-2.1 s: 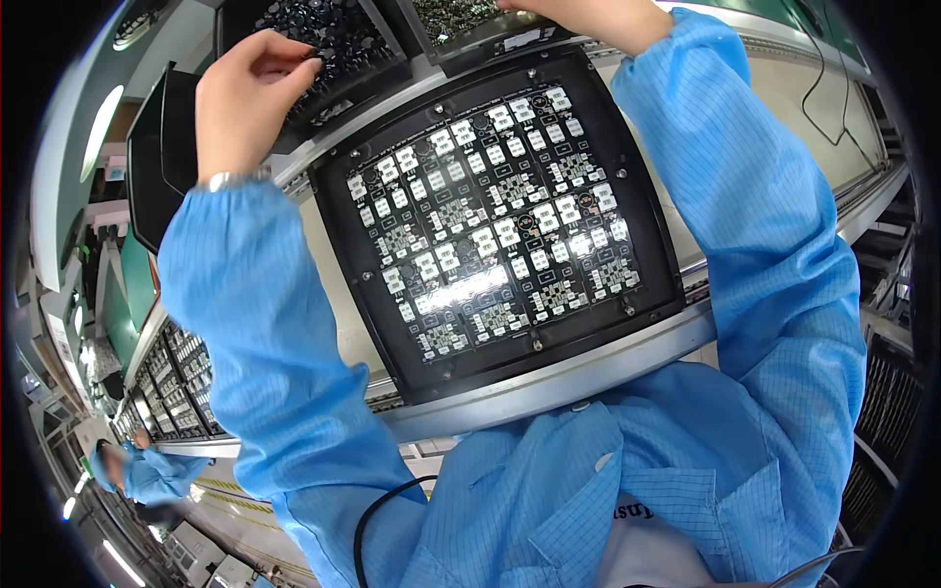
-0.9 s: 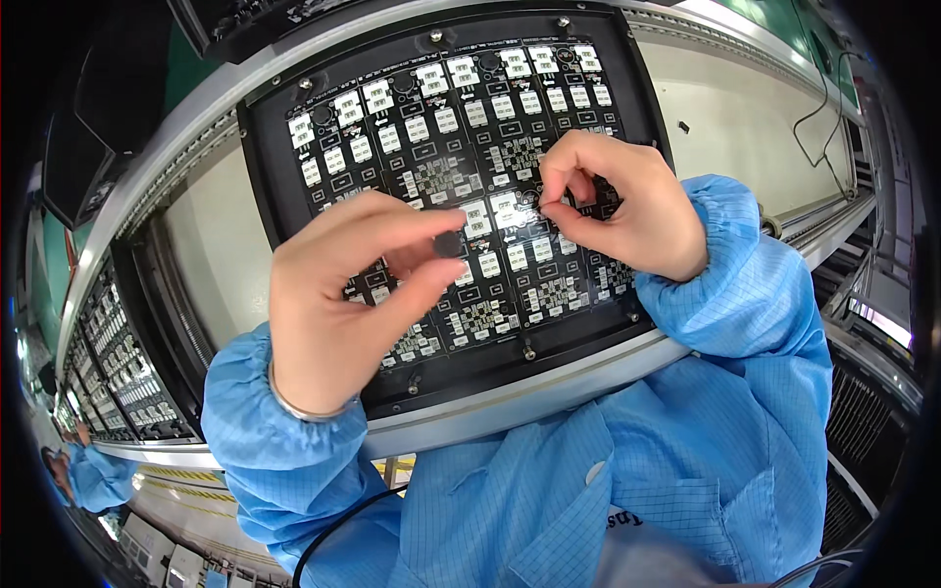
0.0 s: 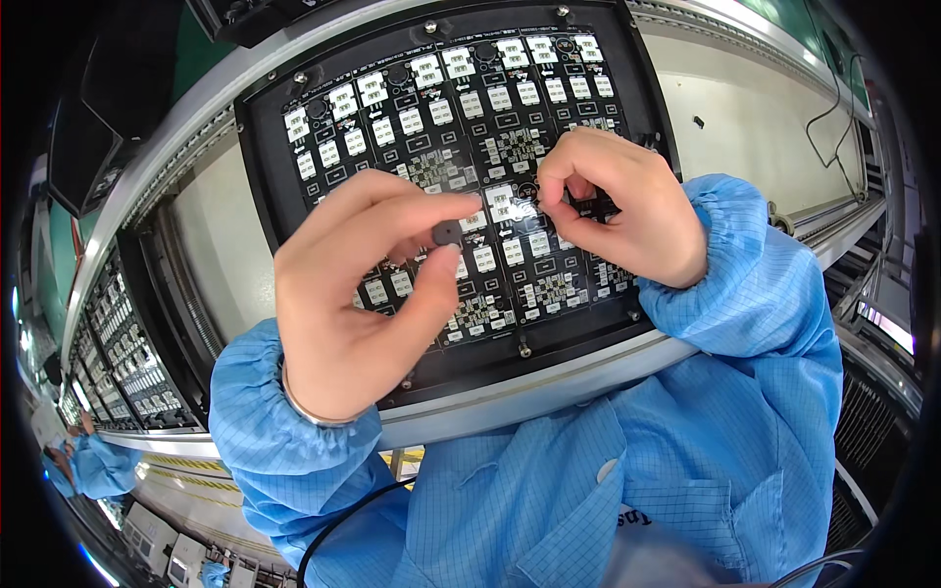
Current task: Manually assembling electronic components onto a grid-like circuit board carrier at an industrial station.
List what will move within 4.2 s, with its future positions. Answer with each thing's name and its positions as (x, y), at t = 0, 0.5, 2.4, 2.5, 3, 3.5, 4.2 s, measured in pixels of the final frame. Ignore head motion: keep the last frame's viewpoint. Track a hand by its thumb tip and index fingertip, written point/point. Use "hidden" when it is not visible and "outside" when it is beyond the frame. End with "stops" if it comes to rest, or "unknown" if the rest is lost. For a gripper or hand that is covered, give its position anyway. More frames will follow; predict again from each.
round black buzzer: (447, 232) (441, 212) (505, 192) (505, 192) hidden hidden hidden
small metal component: hidden hidden hidden hidden outside (575, 36) (589, 51)
left hand: (426, 266)/(461, 214) (438, 238)/(457, 191) (448, 208)/(506, 170) (290, 196)/(289, 137) (324, 229)/(267, 167) outside outside
right hand: (556, 202)/(554, 197) (554, 205)/(553, 199) outside outside outside (599, 50)/(579, 31) (590, 47)/(583, 29)

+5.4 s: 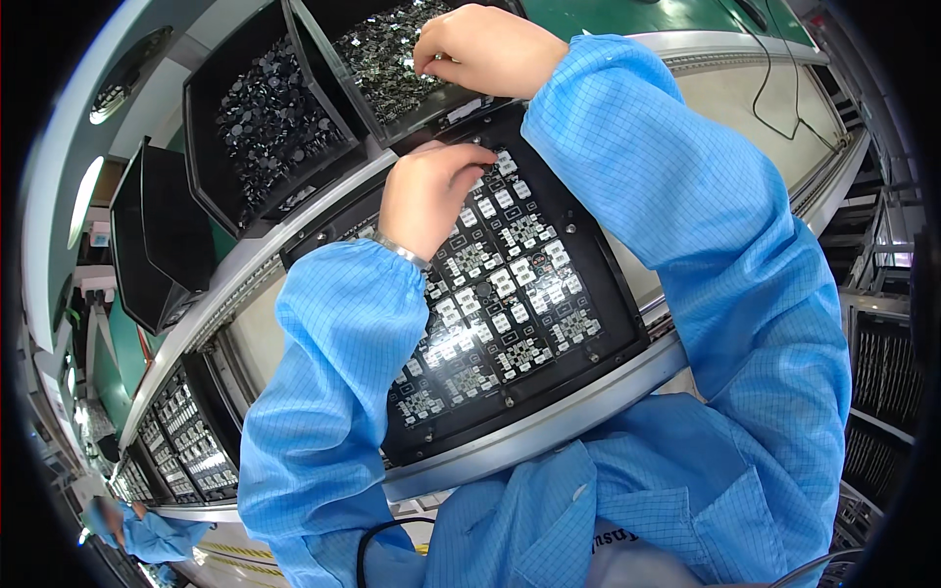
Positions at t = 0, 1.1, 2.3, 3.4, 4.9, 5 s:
small metal component: hidden (444, 67) (546, 259) hidden hidden hidden
left hand: (476, 175)/(485, 158) (465, 185)/(475, 173) (328, 133)/(336, 120) (520, 273)/(537, 248) (513, 279)/(522, 263) (513, 284)/(527, 265)
right hand: (446, 62)/(442, 58) (465, 63)/(457, 63) (560, 259)/(555, 252) (568, 217)/(559, 201) (580, 221)/(573, 214) (581, 221)/(574, 214)

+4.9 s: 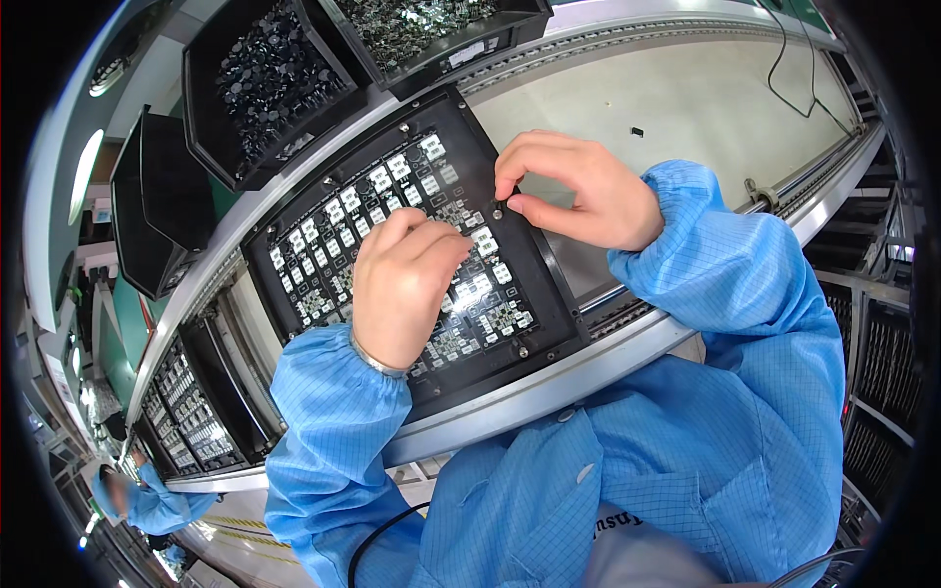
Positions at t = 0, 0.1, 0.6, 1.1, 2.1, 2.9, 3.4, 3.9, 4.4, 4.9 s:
black circuit board carrier: (404, 257) (404, 257) (398, 269) (440, 247) (460, 235) (347, 306) stops
handful of silver connectors: hidden hidden hidden hidden (136, 252) (244, 370) (284, 377) (299, 376) (304, 362) (296, 386)
silver pinned connector: hidden hidden hidden hidden hidden hidden (246, 410) (256, 393) (208, 276) (280, 246)
left hand: (452, 262)/(461, 245) (453, 267)/(468, 247) (147, 225)/(132, 210) (166, 214)/(162, 195) (122, 248)/(121, 233) (212, 350)/(229, 332) (259, 352)/(282, 344) (272, 345)/(294, 339) (286, 334)/(301, 339) (274, 344)/(299, 370)
right hand: (522, 201)/(512, 194) (524, 201)/(514, 195) (547, 263)/(548, 245) (567, 212)/(584, 218) (561, 182)/(588, 204) (291, 372)/(256, 338) (304, 391)/(283, 393) (310, 391)/(292, 371) (227, 251)/(229, 249) (318, 226)/(284, 220)

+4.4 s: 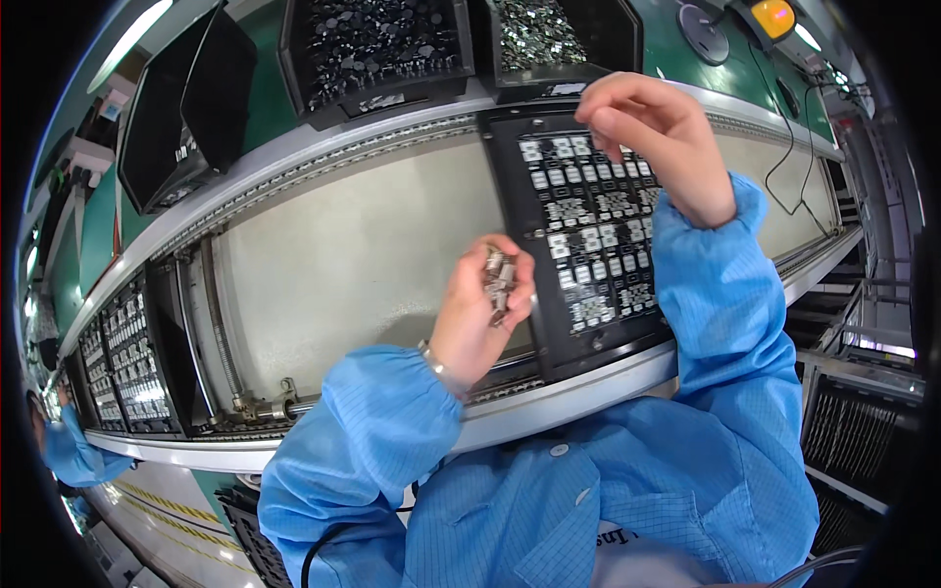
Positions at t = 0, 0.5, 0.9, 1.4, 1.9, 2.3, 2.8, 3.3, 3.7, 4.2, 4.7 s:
handful of silver connectors: (498, 279) (498, 302) (504, 305) (505, 304) (517, 302) (516, 302) (505, 296) (471, 284) (498, 285) (494, 279) (500, 277)
silver pinned connector: (593, 123) (542, 151) (538, 152) (529, 153) stops
silver pinned connector: hidden hidden hidden hidden hidden hidden (505, 255) (516, 229) (606, 220) (578, 247) (562, 249)
left hand: (483, 242)/(509, 252) (473, 247)/(522, 280) (483, 256)/(530, 284) (485, 256)/(529, 284) (493, 247)/(545, 286) (485, 238)/(543, 288) (469, 238)/(534, 278) (445, 248)/(485, 267) (474, 244)/(513, 263) (467, 226)/(508, 260) (471, 226)/(514, 260)
right hand: (598, 120)/(585, 119) (563, 155)/(534, 132) (559, 159)/(531, 129) (545, 162)/(519, 135) (546, 161)/(530, 141) (526, 291)/(496, 244) (512, 273)/(480, 236) (536, 242)/(515, 224) (608, 243)/(603, 212) (576, 271)/(573, 249) (577, 260)/(552, 230)

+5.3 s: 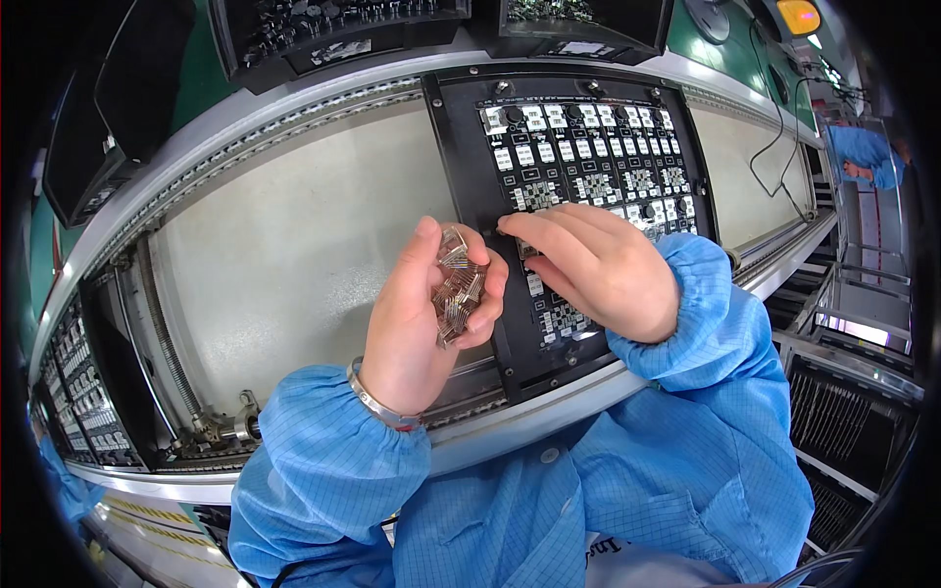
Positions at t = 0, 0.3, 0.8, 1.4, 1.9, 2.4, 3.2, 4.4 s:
handful of silver connectors: (457, 287) (460, 287) (483, 288) (522, 308) (531, 302) (528, 295) (402, 227) (452, 230)
silver pinned connector: hidden hidden hidden (555, 285) (554, 284) (571, 278) (639, 220) (548, 117)
left hand: (417, 214)/(475, 256) (418, 215)/(478, 258) (442, 216)/(509, 267) (573, 312)/(551, 272) (565, 305)/(539, 274) (566, 303)/(543, 273) (375, 197)/(409, 211) (422, 184)/(462, 208)
right hand: (541, 261)/(512, 222) (540, 262)/(512, 231) (548, 255)/(538, 226) (577, 298)/(572, 263) (581, 307)/(561, 248) (589, 293)/(571, 250) (635, 238)/(633, 208) (562, 118)/(540, 95)

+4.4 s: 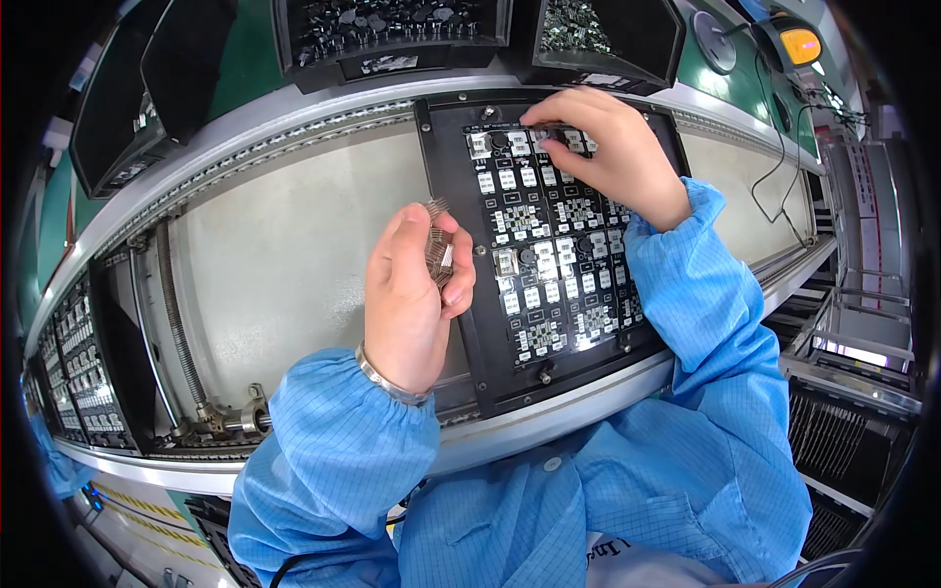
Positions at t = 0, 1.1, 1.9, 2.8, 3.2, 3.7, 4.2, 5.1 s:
handful of silver connectors: (438, 247) (460, 252) (522, 255) (492, 250) (454, 246) (402, 232) (432, 235) (456, 245)
silver pinned connector: hidden hidden (546, 214) (598, 196) (551, 269) (604, 256) (578, 256) (563, 262)
left hand: (411, 201)/(450, 226) (434, 199)/(470, 226) (516, 212)/(542, 217) (474, 200)/(508, 204) (422, 198)/(455, 197) (369, 198)/(396, 185) (411, 180)/(445, 169) (433, 186)/(476, 180)
right hand: (555, 141)/(535, 118) (549, 153)/(537, 123) (562, 229)/(549, 193) (605, 219)/(589, 187) (580, 278)/(558, 270) (618, 270)/(599, 206) (592, 265)/(566, 215) (576, 277)/(558, 242)

